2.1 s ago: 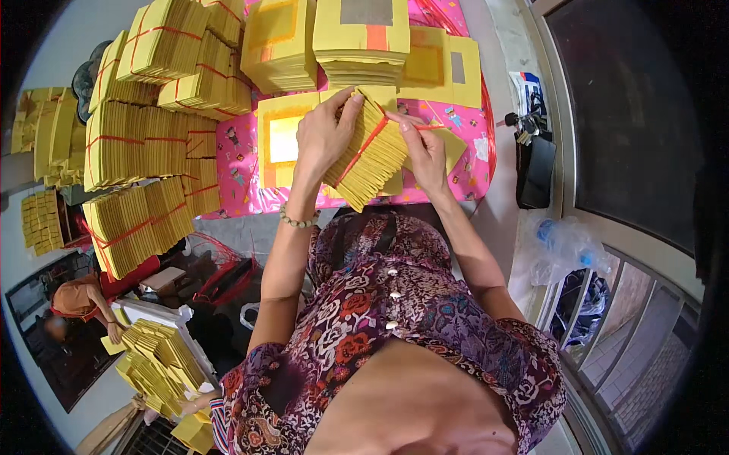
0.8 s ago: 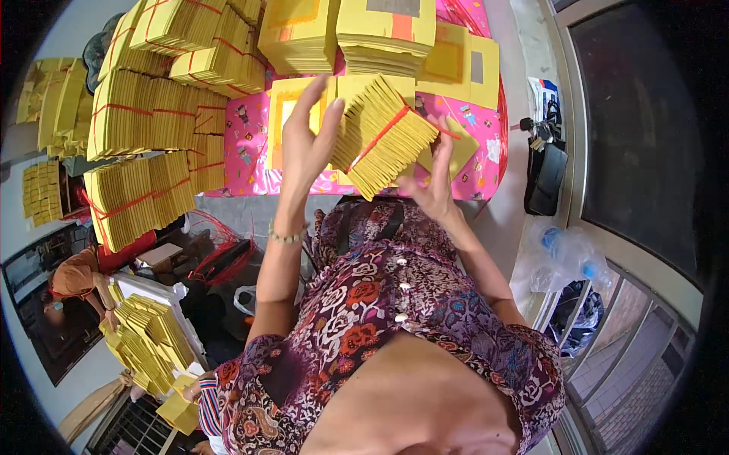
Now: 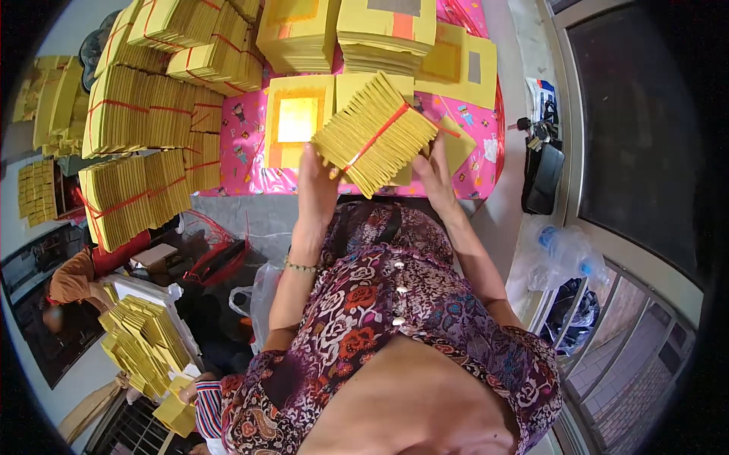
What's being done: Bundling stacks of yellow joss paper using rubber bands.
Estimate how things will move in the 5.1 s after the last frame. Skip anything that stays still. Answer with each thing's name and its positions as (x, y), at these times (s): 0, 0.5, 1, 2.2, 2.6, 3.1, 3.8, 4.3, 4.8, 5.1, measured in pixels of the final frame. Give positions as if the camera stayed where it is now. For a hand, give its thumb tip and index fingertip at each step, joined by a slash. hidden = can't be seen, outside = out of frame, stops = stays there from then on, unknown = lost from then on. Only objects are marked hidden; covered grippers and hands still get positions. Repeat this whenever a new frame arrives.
yellow joss paper bundle tied with red band: (375, 134) (363, 120) (361, 134) (304, 125) (245, 136) (227, 40) outside outside (281, 0) (281, 0)
left hand: (314, 145)/(326, 129) (321, 172)/(297, 117) (318, 135)/(308, 118) (302, 164)/(306, 141) (247, 161)/(278, 129) (200, 76)/(250, 53) (258, 21)/(283, 9) (267, 25)/(285, 16) (317, 104)/(316, 95) (379, 199)/(376, 180)
right hand: (404, 163)/(434, 114) (427, 155)/(416, 117) (400, 128)/(406, 102) (366, 176)/(352, 122) (319, 137)/(316, 81) (340, 42)/(321, 38) outside outside (398, 114)/(396, 98) (414, 196)/(418, 172)

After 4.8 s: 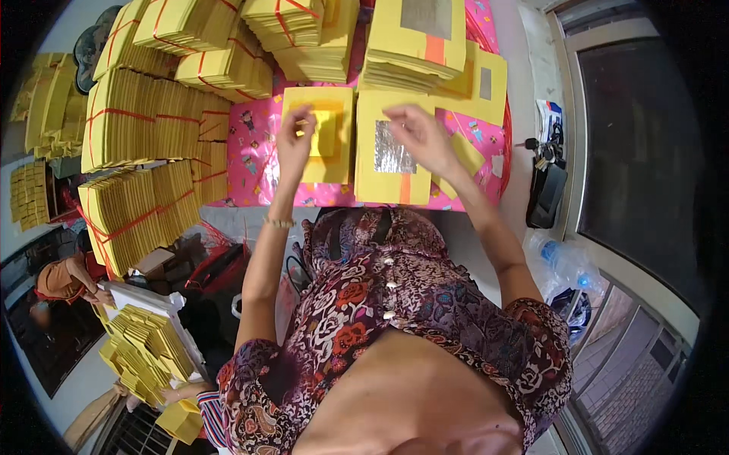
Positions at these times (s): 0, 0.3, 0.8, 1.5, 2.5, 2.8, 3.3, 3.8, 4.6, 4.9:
yellow joss paper sheets with silver foil: (394, 148) (394, 148) (394, 148) (382, 137) (381, 128) (382, 133) (389, 140) (391, 146) (394, 150) (401, 153)
left hand: (314, 117)/(313, 108) (373, 206)/(371, 188) (369, 198)/(372, 184) (370, 186)/(367, 182) (363, 164)/(367, 150) (368, 147)/(371, 134) (376, 154)/(364, 118) (382, 139)/(377, 116) (384, 134)/(378, 118) (388, 147)/(379, 126)
right hand: (392, 127)/(389, 112) (407, 202)/(409, 180) (404, 198)/(407, 185) (402, 182)/(406, 179) (414, 152)/(424, 136) (407, 145)/(416, 108) (394, 156)/(396, 122) (395, 145)/(400, 119) (398, 148)/(408, 117) (402, 159)/(411, 123)

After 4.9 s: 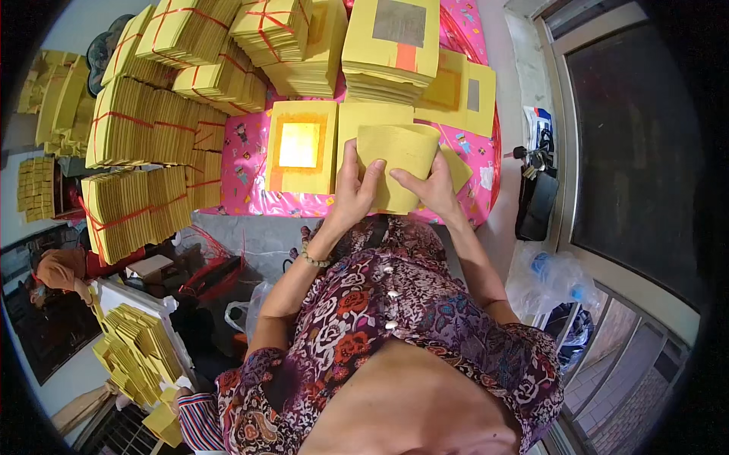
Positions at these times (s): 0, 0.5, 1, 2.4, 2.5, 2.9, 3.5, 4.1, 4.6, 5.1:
yellow joss paper sheets with silver foil: (394, 167) (388, 175) (382, 176) (414, 182) (441, 171) (434, 174) (437, 173) (443, 172) stops
left hand: (380, 161)/(373, 141) (375, 161)/(369, 142) (368, 160)/(364, 142) (398, 167)/(395, 151) (388, 163)/(385, 148) (372, 200)/(369, 186) (366, 210)/(367, 193) (370, 204)/(367, 193) (367, 191)/(363, 191) (368, 186)/(369, 183)
right hand: (394, 173)/(404, 137) (413, 145)/(405, 139) (400, 167)/(393, 168) (429, 185)/(424, 178) (452, 180)/(450, 176) (445, 179)/(446, 178) (435, 177)/(447, 168) (393, 199)/(397, 194) (398, 213)/(408, 192) (398, 210)/(402, 202)

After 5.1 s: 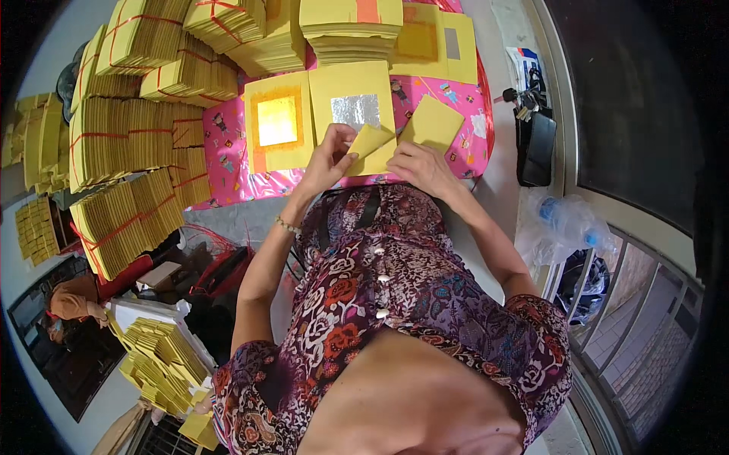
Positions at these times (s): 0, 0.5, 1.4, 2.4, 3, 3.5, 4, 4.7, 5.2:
yellow joss paper sheets with silver foil: (354, 117) (354, 117) (355, 117) (338, 125) (343, 138) (365, 141) (353, 126) (353, 129) (355, 134)
left hand: (357, 153)/(358, 150) (364, 176)/(371, 155) (365, 178)/(372, 155) (297, 143)/(292, 131) (304, 136)/(303, 125) (349, 126)/(349, 101) (337, 114)/(332, 102) (342, 120)/(338, 95) (347, 130)/(338, 106)
right hand: (394, 174)/(396, 166) (391, 164)/(393, 159) (390, 160)/(395, 159) (404, 73)/(386, 61) (402, 82)/(380, 81) (365, 103)/(343, 107) (367, 119)/(362, 103) (371, 127)/(364, 100) (378, 138)/(373, 102)

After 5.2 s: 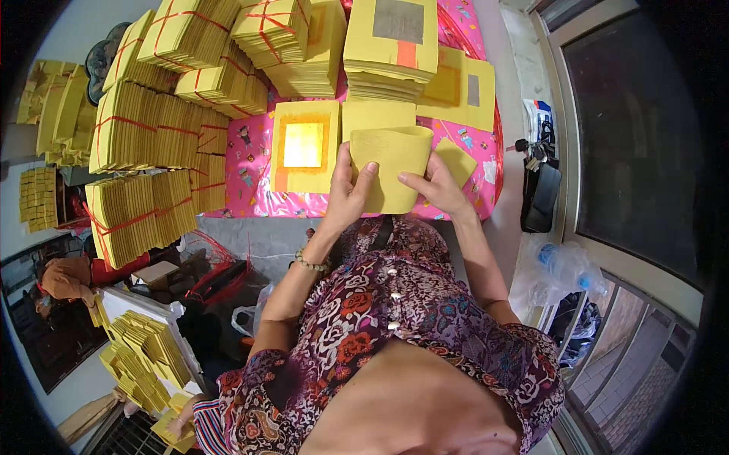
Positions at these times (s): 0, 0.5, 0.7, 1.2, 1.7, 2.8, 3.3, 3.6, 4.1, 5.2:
yellow joss paper sheets with silver foil: (388, 169) (384, 167) (388, 169) (392, 171) (396, 161) (453, 167) (440, 170) (443, 169) (461, 161) (461, 161)
left hand: (374, 163)/(368, 140) (374, 150)/(373, 136) (376, 151)/(374, 137) (365, 154)/(362, 139) (367, 147)/(362, 131) (382, 158)/(382, 143) (372, 199)/(371, 179) (366, 207)/(370, 183) (370, 206)/(371, 188) (364, 187)/(376, 176)
right hand: (401, 174)/(400, 140) (399, 139)/(392, 139) (406, 134)/(398, 134) (394, 164)/(391, 167) (400, 185)/(396, 186) (461, 172)/(457, 172) (448, 172)/(457, 174) (456, 172)/(473, 167) (403, 206)/(405, 193) (403, 184)/(411, 174)

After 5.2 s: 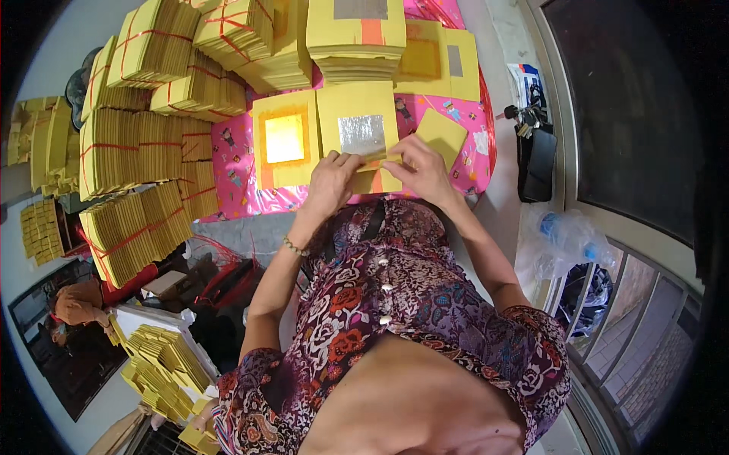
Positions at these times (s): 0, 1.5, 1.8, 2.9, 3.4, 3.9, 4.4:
yellow joss paper sheets with silver foil: (360, 131) (375, 151) (379, 153) (380, 157) (377, 165) (374, 157) (369, 154)
left hand: (350, 175)/(360, 162) (364, 141)/(364, 127) (368, 147)/(362, 126) (367, 150)/(361, 131) (367, 152)/(364, 131) (364, 144)/(363, 129) (358, 142)/(351, 126)
right hand: (389, 168)/(396, 156) (382, 135)/(380, 124) (383, 147)/(387, 125) (389, 145)/(385, 133) (403, 128)/(395, 128) (391, 156)/(385, 157) (389, 174)/(384, 175)

